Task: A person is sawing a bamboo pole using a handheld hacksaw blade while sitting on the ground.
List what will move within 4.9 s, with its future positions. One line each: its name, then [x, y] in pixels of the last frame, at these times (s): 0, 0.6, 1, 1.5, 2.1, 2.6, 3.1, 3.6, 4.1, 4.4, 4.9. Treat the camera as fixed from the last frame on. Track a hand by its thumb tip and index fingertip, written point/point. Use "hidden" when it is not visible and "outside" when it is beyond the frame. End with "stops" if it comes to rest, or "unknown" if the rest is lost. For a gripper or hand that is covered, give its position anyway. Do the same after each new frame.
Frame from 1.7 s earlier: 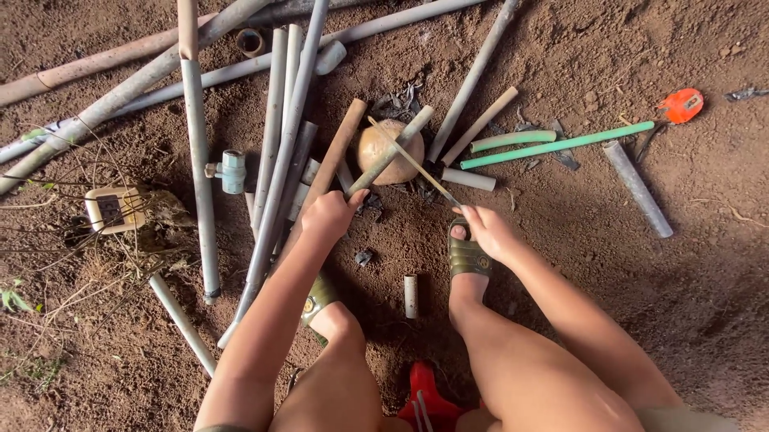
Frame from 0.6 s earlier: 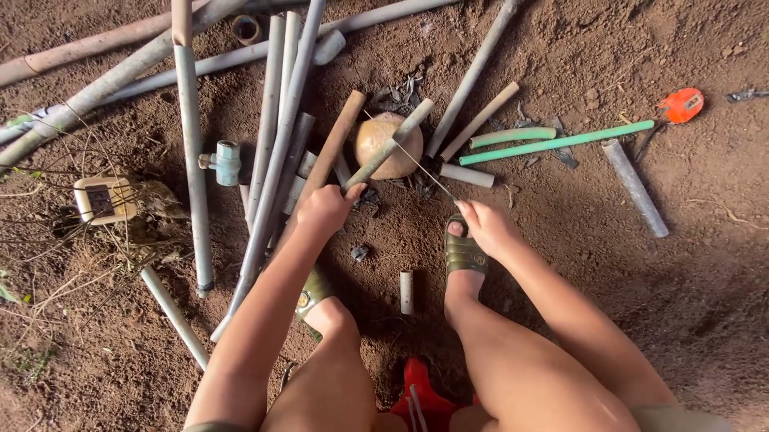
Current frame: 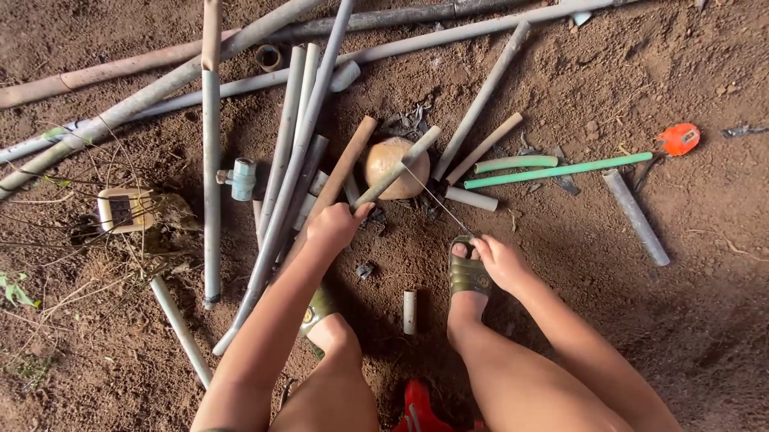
hacksaw blade: [434, 197] [435, 198] [414, 176] [405, 162] [395, 170] [408, 171] [407, 167] [408, 167] [414, 173] [421, 180] [413, 173]
right hand: [471, 238]/[475, 239] [473, 242]/[479, 243] [457, 220]/[456, 227] [447, 206]/[442, 219] [442, 214]/[438, 228] [448, 217]/[449, 227] [448, 208]/[450, 216] [450, 207]/[450, 215] [460, 217]/[458, 225] [467, 221]/[466, 230] [460, 218]/[458, 228]

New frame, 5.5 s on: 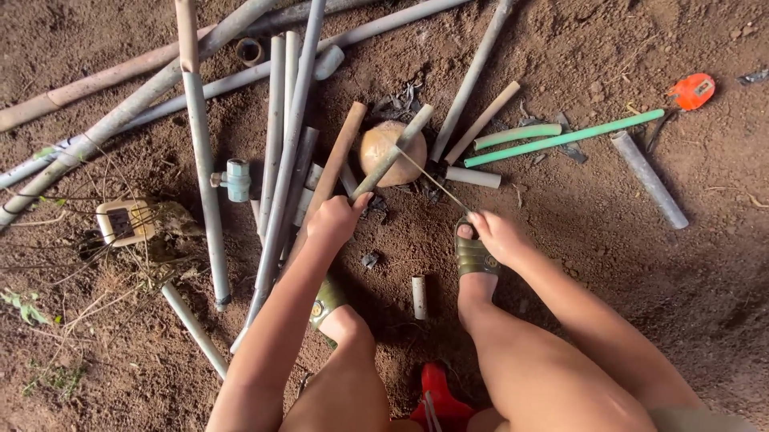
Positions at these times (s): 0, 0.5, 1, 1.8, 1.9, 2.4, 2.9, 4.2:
hacksaw blade: [430, 178] [412, 162] [403, 154] [413, 159] [402, 152] [398, 154] [399, 153] [417, 164]
left hand: [365, 196]/[346, 217] [364, 195]/[346, 217] [363, 194]/[346, 216] [366, 195]/[346, 212] [364, 195]/[345, 214] [341, 192]/[348, 218] [385, 192]/[361, 195] [376, 183]/[359, 195]
right hand: [472, 214]/[474, 218] [462, 206]/[461, 214] [453, 192]/[456, 201] [459, 202]/[461, 207] [449, 189]/[451, 201] [449, 188]/[450, 207] [449, 187]/[449, 207] [470, 207]/[466, 221]

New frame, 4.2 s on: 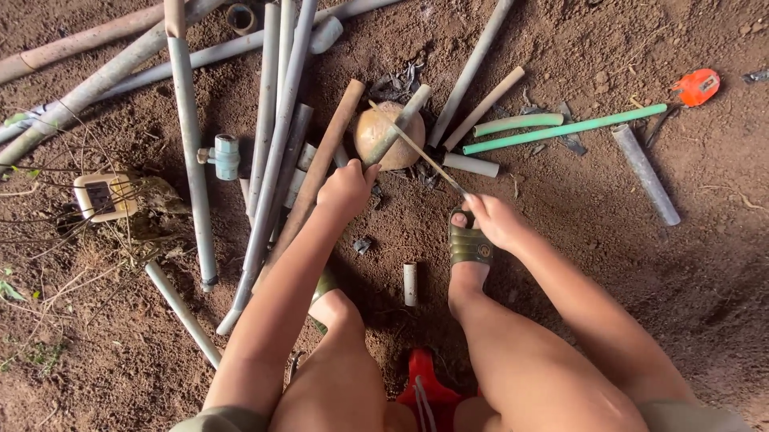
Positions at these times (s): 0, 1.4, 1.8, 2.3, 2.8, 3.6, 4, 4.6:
hacksaw blade: [417, 148] [401, 132] [436, 163] [434, 159] [434, 160] [405, 137] [435, 161] [429, 159]
right hand: [470, 194]/[464, 208] [453, 171]/[453, 183] [479, 201]/[478, 209] [481, 197]/[480, 204] [478, 197]/[477, 206] [460, 181]/[460, 198] [483, 201]/[472, 214] [472, 196]/[467, 207]

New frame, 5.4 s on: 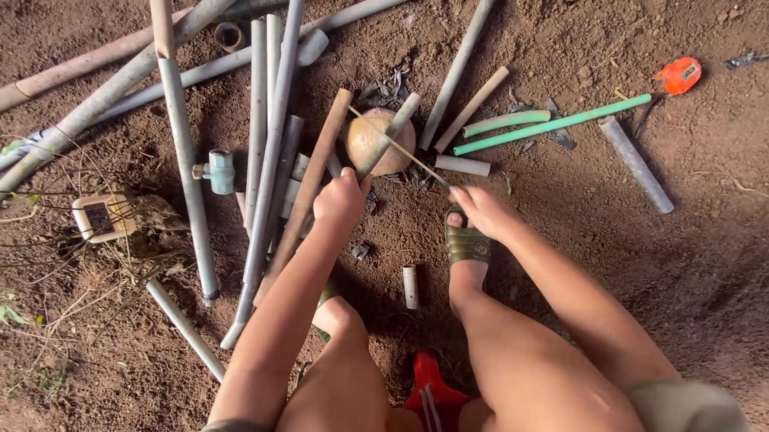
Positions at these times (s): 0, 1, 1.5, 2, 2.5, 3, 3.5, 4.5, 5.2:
short grey-green pole: [379, 149] [376, 150] [376, 149] [376, 149] [378, 149] [378, 150] [379, 151] [372, 144] [368, 137]
hacksaw blade: [400, 148] [392, 143] [390, 140] [393, 143] [387, 142] [398, 148] [424, 172] [401, 150] [397, 149]
left hand: [369, 178]/[349, 189] [366, 179]/[349, 190] [365, 175]/[348, 190] [365, 176]/[345, 188] [365, 179]/[345, 188] [367, 180]/[347, 189] [368, 182]/[348, 190] [354, 184]/[353, 171] [358, 160]/[341, 179]
right hand: [455, 188]/[454, 201] [445, 182]/[443, 203] [441, 181]/[443, 200] [445, 181]/[447, 200] [431, 182]/[438, 192] [444, 193]/[448, 210] [465, 212]/[472, 216] [451, 198]/[454, 199] [452, 191]/[457, 189]

